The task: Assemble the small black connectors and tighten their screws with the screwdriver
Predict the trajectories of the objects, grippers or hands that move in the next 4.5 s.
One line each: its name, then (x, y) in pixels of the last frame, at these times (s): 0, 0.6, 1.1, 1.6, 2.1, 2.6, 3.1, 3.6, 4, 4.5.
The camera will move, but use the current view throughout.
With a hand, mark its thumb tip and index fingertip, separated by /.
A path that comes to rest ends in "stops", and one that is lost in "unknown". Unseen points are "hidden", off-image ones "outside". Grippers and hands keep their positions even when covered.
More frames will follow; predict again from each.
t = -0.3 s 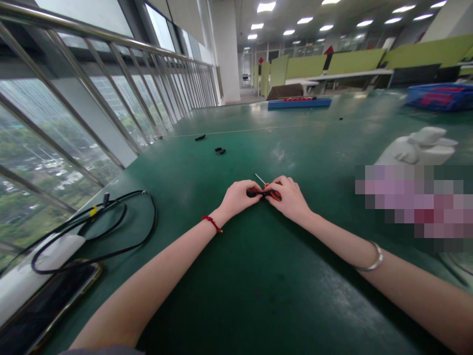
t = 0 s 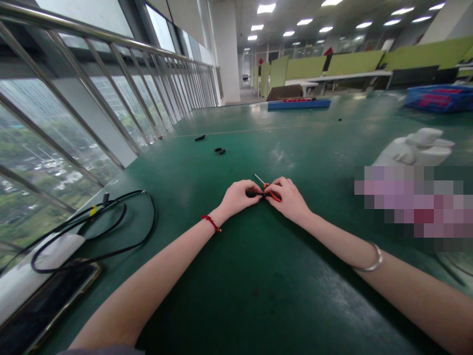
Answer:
left hand: (260, 197)/(261, 195) (259, 193)/(260, 191) (262, 209)/(264, 210) (263, 208)/(264, 210) (263, 208)/(266, 212) (262, 215)/(265, 213) (261, 214)/(264, 211) (262, 214)/(262, 211) (263, 215)/(263, 212) (257, 207)/(259, 207)
right hand: (268, 197)/(264, 195) (270, 197)/(266, 191) (273, 209)/(268, 203) (268, 209)/(270, 213) (271, 209)/(273, 215) (269, 211)/(272, 216) (270, 210)/(265, 211) (270, 213)/(268, 215) stops

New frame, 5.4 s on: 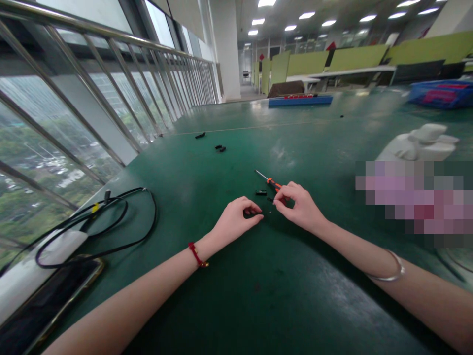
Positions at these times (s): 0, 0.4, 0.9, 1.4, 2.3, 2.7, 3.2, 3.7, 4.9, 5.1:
tiny black connector piece: (270, 200) (270, 200) (265, 208) (266, 210) (266, 212) (266, 209) hidden hidden (262, 208) (262, 208)
left hand: (262, 217)/(261, 215) (261, 216)/(259, 216) (261, 211)/(259, 211) (262, 211)/(259, 211) (266, 213)/(258, 214) (264, 213)/(265, 205) (257, 206)/(258, 203) (257, 207)/(257, 205) (260, 211)/(261, 209) (260, 211)/(261, 209)
right hand: (276, 202)/(280, 208) (272, 207)/(276, 213) (270, 212)/(274, 217) (269, 213)/(272, 217) (270, 213)/(271, 217) (268, 210)/(270, 215) (271, 212)/(269, 208) (272, 212)/(273, 214) (268, 208)/(269, 208) (267, 209)/(269, 210)

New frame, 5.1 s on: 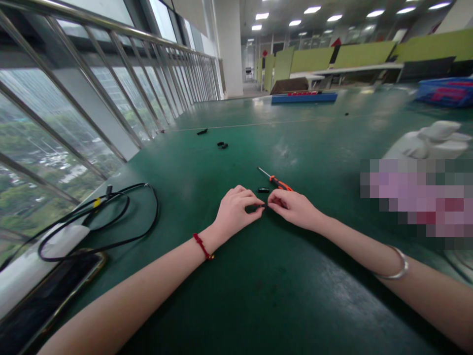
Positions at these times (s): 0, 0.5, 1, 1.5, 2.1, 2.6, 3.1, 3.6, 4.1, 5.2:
orange and black screwdriver: (276, 181) (276, 181) (278, 182) (278, 183) (280, 184) (293, 145) (279, 156) (277, 154) (278, 156) (279, 159)
left hand: (262, 208)/(263, 207) (263, 208)/(264, 205) (264, 185)/(264, 184) (265, 190)/(265, 189) stops
right hand: (270, 206)/(271, 207) (269, 204)/(271, 209) (283, 189)/(279, 184) (281, 194)/(275, 186) (282, 197)/(276, 187) (287, 122)/(297, 133) (275, 139)/(285, 147) (272, 144)/(275, 139) (275, 141)/(274, 141) (271, 145)/(273, 146)

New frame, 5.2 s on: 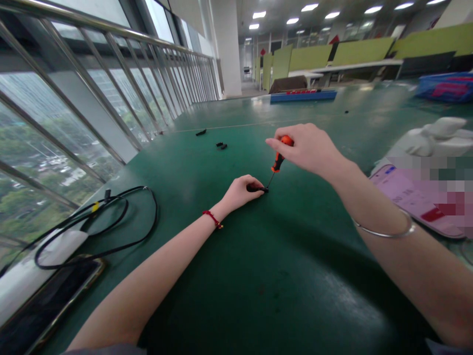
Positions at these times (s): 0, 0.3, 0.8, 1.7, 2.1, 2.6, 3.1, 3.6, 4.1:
left hand: (263, 193)/(264, 190) (263, 193)/(263, 190) (263, 193)/(263, 190) (263, 193)/(263, 190) (263, 193)/(263, 191) (263, 193)/(262, 191) (263, 193)/(263, 191) (263, 191)/(254, 194) (263, 193)/(261, 191)

